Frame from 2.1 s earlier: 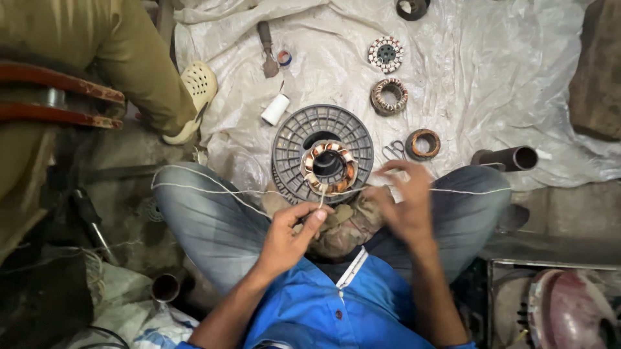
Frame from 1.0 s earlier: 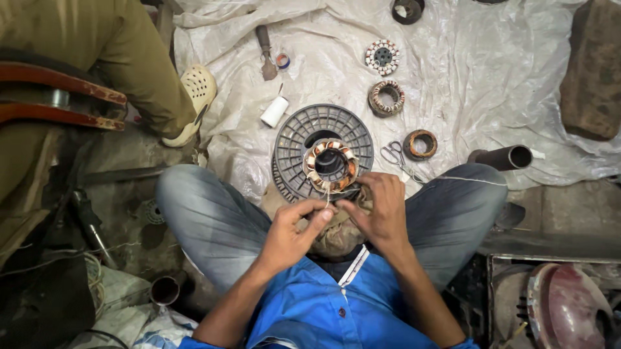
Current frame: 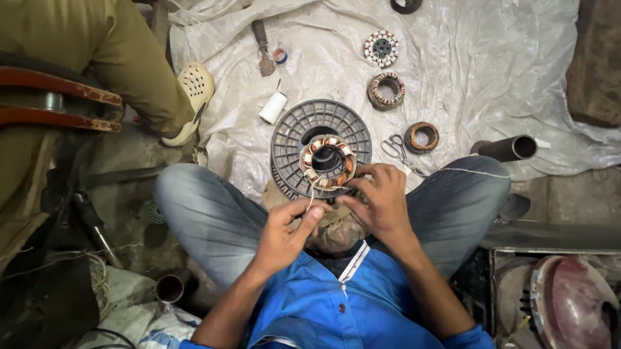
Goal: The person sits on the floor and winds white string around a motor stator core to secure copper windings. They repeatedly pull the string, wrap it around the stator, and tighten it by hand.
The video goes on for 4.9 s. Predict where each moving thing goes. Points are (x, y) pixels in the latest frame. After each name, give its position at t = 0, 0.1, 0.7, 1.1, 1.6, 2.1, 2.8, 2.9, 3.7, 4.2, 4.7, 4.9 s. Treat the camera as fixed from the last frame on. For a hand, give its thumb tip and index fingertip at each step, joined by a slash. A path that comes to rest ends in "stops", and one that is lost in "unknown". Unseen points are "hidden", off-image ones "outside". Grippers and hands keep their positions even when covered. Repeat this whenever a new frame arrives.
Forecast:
white string: (315, 194) (325, 190) (317, 192) (327, 181) (338, 175) (336, 178) (331, 168) (332, 168) (324, 166) (338, 188) (347, 189) (413, 173)
left hand: (319, 210)/(327, 210) (317, 211)/(325, 211) (314, 204)/(328, 204) (321, 155)/(316, 135) (319, 191)/(325, 176) (321, 189)/(321, 174) (322, 189)/(319, 172) (320, 187)/(319, 171) (321, 189)/(325, 178) (328, 189)/(324, 174) stops
right hand: (346, 203)/(354, 186) (351, 197)/(358, 189) (332, 208)/(331, 195) (327, 199)/(333, 195) (333, 194)/(339, 190) (333, 198)/(336, 193) (324, 182)/(333, 177) (326, 182)/(334, 176) (332, 171)/(332, 162) (340, 197)/(351, 178) (359, 195)/(364, 193) (522, 156)/(529, 162)

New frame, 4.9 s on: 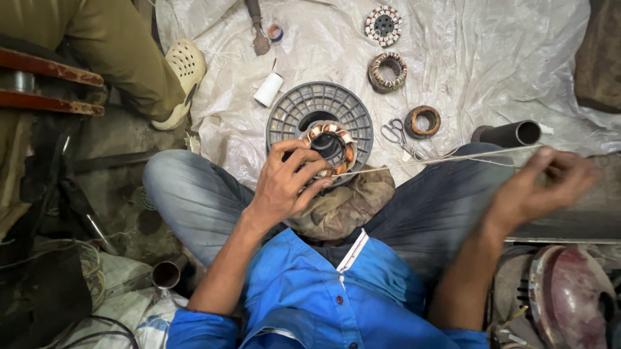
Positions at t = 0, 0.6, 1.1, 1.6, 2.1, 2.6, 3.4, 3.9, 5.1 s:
white string: (417, 162) (329, 198) (317, 185) (315, 207) (358, 204) (314, 181) (281, 159) (283, 167) (310, 194)
left hand: (328, 182)/(325, 165) (327, 182)/(325, 164) (310, 181)/(313, 162) (313, 202)/(321, 189) (315, 213)/(309, 194) (211, 197)/(224, 194) (106, 167)/(81, 171) (157, 144)/(169, 144) (281, 196)/(286, 197)
right hand: (535, 146)/(542, 152) (328, 211)/(329, 204) (315, 212)/(314, 205) (315, 237)/(319, 227) (383, 203)/(384, 200) (407, 164)/(414, 164) (390, 156)/(396, 155) (369, 179)/(374, 172) (336, 197)/(337, 187)

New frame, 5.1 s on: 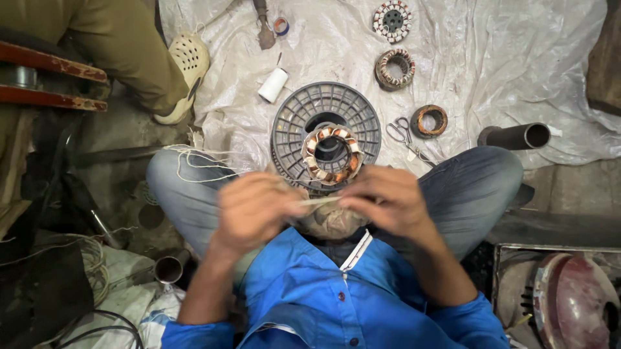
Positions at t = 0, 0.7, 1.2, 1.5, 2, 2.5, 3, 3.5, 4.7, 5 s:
white string: (318, 201) (329, 214) (284, 206) (282, 190) (265, 181) (264, 176) (215, 166) stops
left hand: (289, 202)/(294, 203) (316, 219)/(313, 208) (333, 263)/(340, 248) (347, 250)/(351, 232) (344, 220)/(341, 197) (327, 196)/(322, 193) (330, 191)/(322, 163) (326, 193)/(323, 172) stops
right hand: (344, 203)/(346, 194) (350, 215)/(350, 203) (393, 170)/(392, 163) (406, 182)/(403, 175) (354, 211)/(355, 202) (356, 201)/(360, 191) (376, 167)/(378, 163) (368, 178)/(370, 174) (370, 184)/(373, 178) (365, 185)/(368, 180)

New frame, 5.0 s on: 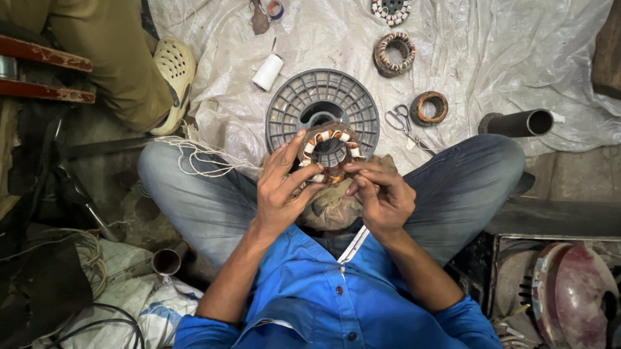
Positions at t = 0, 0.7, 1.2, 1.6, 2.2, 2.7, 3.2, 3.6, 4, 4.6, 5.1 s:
white string: (204, 158) (205, 161) (259, 174) (315, 214) (358, 174) (329, 178) (393, 177) (328, 178) (322, 217) (392, 172) (331, 182)
left hand: (323, 187)/(318, 167) (322, 184)/(318, 158) (321, 209)/(316, 203) (335, 252)/(339, 241) (301, 201)/(316, 204) (317, 196)/(324, 187) (317, 191)/(314, 176) (317, 186)/(315, 174) (317, 183)/(319, 172) (306, 191)/(305, 184) (311, 196)/(321, 189)
right hand: (362, 178)/(365, 173) (340, 161)/(342, 153) (346, 196)/(349, 182) (329, 264)/(315, 253) (565, 139)/(567, 131) (340, 178)/(351, 167) (609, 184)/(598, 179) (340, 196)/(351, 173) (333, 264)/(327, 255) (599, 177)/(605, 176) (345, 188)/(354, 180)

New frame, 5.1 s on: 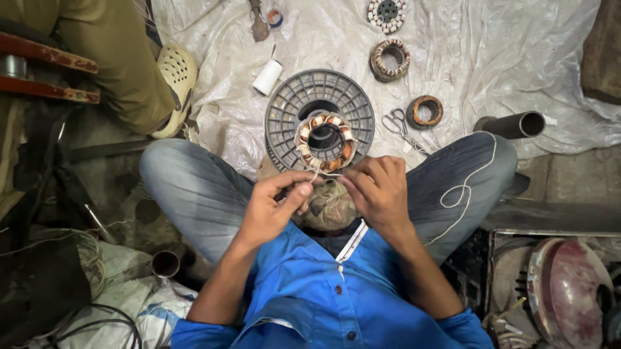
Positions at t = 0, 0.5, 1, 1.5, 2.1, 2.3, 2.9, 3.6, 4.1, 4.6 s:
white string: (328, 174) (388, 168) (342, 177) (347, 167) (388, 171) (376, 167) (332, 166) (343, 155) (342, 142) (341, 142)
left hand: (308, 188)/(319, 182) (304, 190)/(314, 186) (308, 191)/(317, 187) (315, 196)/(323, 193) (305, 184)/(311, 177) (310, 183)/(317, 177) (314, 151)/(322, 132) (316, 173)/(317, 153) (323, 167)/(321, 156) (323, 175)/(324, 155)
right hand: (341, 181)/(350, 172) (526, 171)/(555, 158) (370, 190)/(381, 185) (387, 176)/(400, 161) (546, 181)/(547, 185) (433, 174)/(436, 166) (321, 183)/(324, 174) (330, 171)/(339, 168) (332, 151)/(341, 147) (341, 159)/(350, 148)

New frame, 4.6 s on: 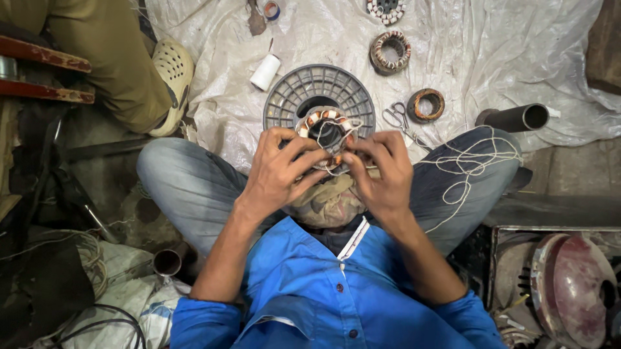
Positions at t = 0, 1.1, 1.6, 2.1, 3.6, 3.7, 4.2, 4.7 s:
white string: (342, 141) (341, 169) (386, 174) (325, 178) (358, 198) (348, 210) (353, 194) (333, 220)
left hand: (324, 174)/(324, 155) (326, 173)/(324, 153) (322, 178)/(322, 155) (317, 177)/(322, 157) (332, 211)/(329, 193) (338, 224)/(335, 196) (319, 225)/(319, 214) (330, 233)/(324, 215)
right hand: (342, 158)/(351, 148) (345, 182)/(354, 165) (337, 210)/(337, 209) (332, 210)/(330, 214) (369, 198)/(374, 193) (355, 210)/(360, 203) (432, 141)/(437, 142) (347, 220)/(352, 210)

